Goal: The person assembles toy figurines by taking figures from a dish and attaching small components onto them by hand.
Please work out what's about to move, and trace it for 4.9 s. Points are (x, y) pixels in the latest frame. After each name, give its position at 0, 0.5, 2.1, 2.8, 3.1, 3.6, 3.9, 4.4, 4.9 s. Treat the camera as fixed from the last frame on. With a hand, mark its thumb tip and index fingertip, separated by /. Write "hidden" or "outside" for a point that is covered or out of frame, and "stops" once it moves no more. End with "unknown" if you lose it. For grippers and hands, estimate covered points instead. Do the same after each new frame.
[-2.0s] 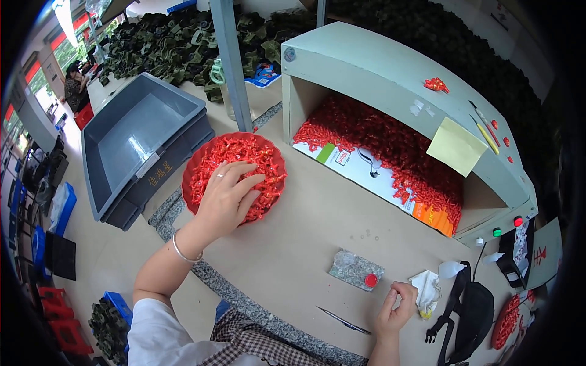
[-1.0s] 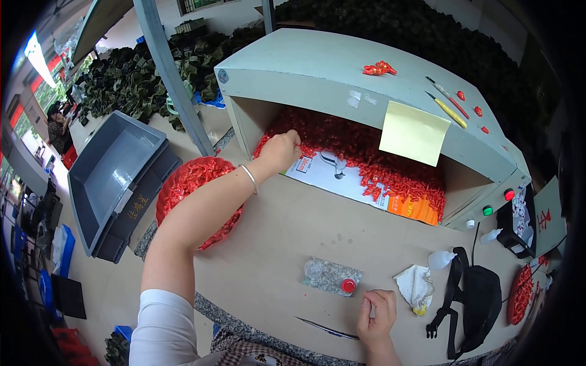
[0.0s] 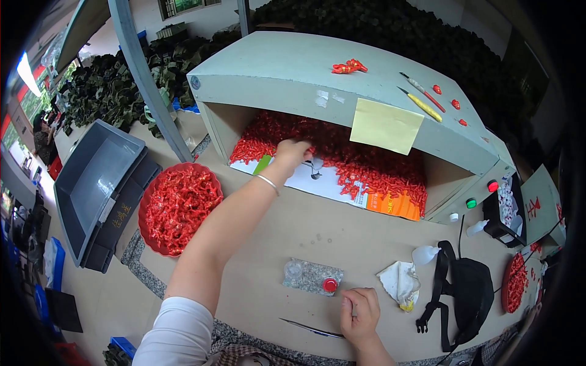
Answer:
red toy figurine body: (309, 151) (266, 220) hidden (275, 289) (291, 304) (288, 303) (290, 302) (291, 298) (292, 298)
small red figurine limb: hidden hidden (353, 294) (333, 300) (300, 307) (297, 309) (312, 309) (340, 291) (340, 291)
left hand: (307, 142)/(307, 145) (255, 215)/(265, 215) unknown
right hand: (344, 298)/(344, 293) (381, 279)/(382, 275) (352, 297)/(355, 293) (336, 302)/(337, 295) (305, 311)/(304, 303) (299, 315)/(301, 302) (319, 313)/(320, 307) (354, 301)/(345, 295) (354, 304)/(343, 296)

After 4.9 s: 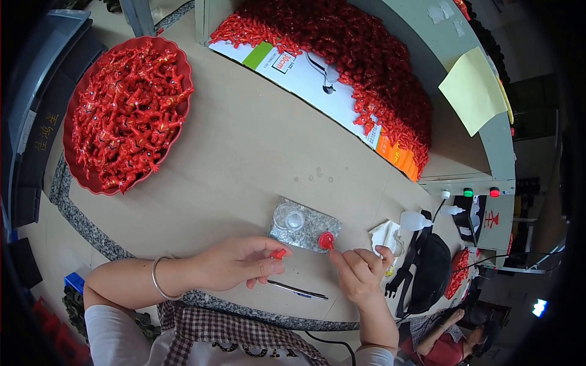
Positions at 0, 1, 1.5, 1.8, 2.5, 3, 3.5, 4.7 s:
small red figurine limb: (330, 246) (329, 248) (329, 247) (329, 256) (293, 266) (289, 265) (297, 266) hidden
right hand: (343, 263)/(335, 254) (343, 267)/(332, 254) (344, 270)/(333, 256) (340, 273)/(333, 266) (298, 272)/(302, 272) (292, 268)/(295, 267) (291, 267)/(301, 262) unknown

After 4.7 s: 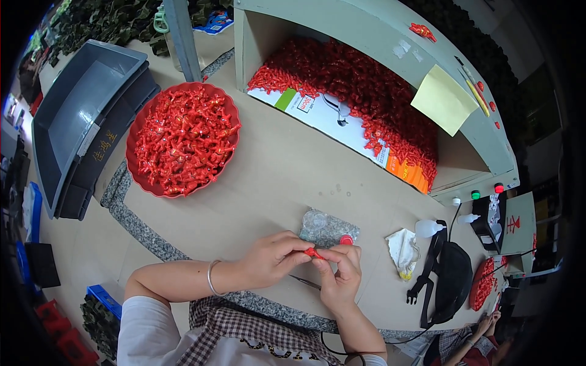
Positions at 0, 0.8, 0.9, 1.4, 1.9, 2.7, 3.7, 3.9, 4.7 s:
red toy figurine body: hidden (310, 251) (310, 252) (307, 238) (307, 241) (300, 250) (300, 257) (302, 257) (307, 262)
small red figurine limb: hidden hidden hidden hidden (318, 267) (314, 259) (361, 247) (355, 246) (354, 246)

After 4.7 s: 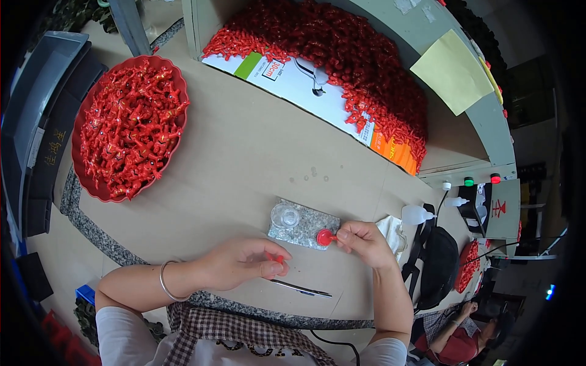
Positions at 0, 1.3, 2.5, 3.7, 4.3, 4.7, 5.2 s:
red toy figurine body: (279, 263) (281, 262) (284, 258) (281, 252) (279, 254) (280, 255) (278, 248)
small red figurine limb: (333, 238) (337, 234) (290, 270) (288, 259) (287, 260) (287, 260) (286, 255)
left hand: (277, 268)/(290, 258) (277, 265)/(291, 253) (279, 262)/(293, 252) (275, 257)/(286, 247) (276, 260)/(287, 249) (276, 259)/(286, 250) (273, 254)/(282, 244)
right hand: (338, 232)/(339, 245) (343, 226)/(343, 240) (291, 277)/(299, 273) (288, 265)/(296, 260) (288, 264)/(297, 261) (292, 264)/(299, 262) (289, 260)/(297, 257)

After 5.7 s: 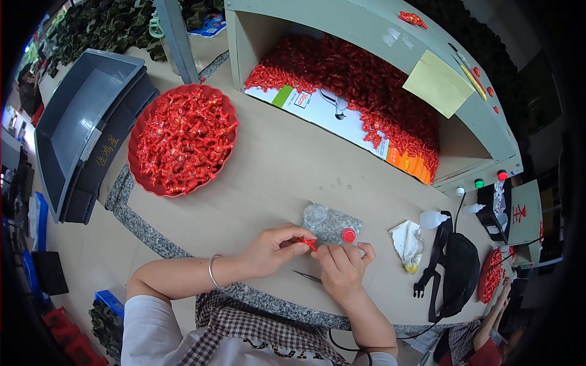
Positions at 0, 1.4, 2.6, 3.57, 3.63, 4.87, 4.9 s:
red toy figurine body: (308, 242) (309, 241) (310, 244) (311, 230) (311, 228) (264, 185) (250, 176)
left hand: (305, 247)/(312, 239) (307, 246)/(315, 237) (305, 248)/(315, 240) (304, 237)/(316, 223) (303, 234)/(315, 222) (255, 194)/(265, 177) (242, 184)/(251, 168)
right hand: (316, 253)/(323, 250) (317, 251)/(323, 249) (316, 255)/(323, 254) (330, 255)/(340, 248) (335, 253)/(343, 247) (384, 250)/(386, 245) (384, 250)/(386, 245)

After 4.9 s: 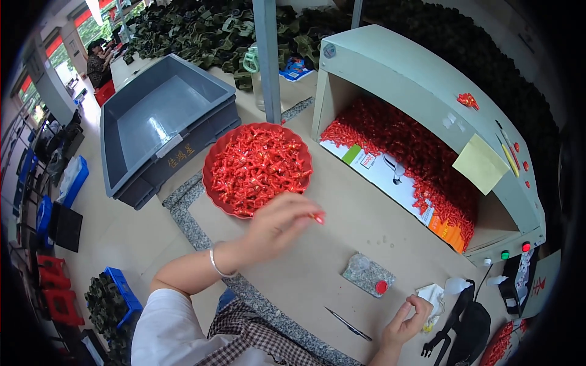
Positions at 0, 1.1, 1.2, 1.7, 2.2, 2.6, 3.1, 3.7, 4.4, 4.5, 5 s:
red toy figurine body: hidden hidden hidden hidden hidden hidden (368, 302) (344, 298) (338, 304) (333, 303) (327, 291)
left hand: (308, 223)/(319, 211) (376, 155)/(373, 151) (374, 153)/(371, 149) (365, 149)/(364, 145) (413, 201)/(415, 198) (411, 192)/(410, 183) (363, 295)/(373, 294) (342, 296)/(356, 298) (336, 300)/(347, 301) (333, 300)/(343, 301) (331, 282)/(334, 285)
right hand: (407, 304)/(410, 299) (396, 304)/(400, 299) (394, 304)/(399, 299) (394, 302)/(399, 299) (393, 304)/(399, 299) (395, 303)/(400, 299) (378, 311)/(387, 300) (374, 315)/(380, 307) (443, 224)/(446, 221) (445, 225)/(447, 222) (383, 295)/(383, 291)

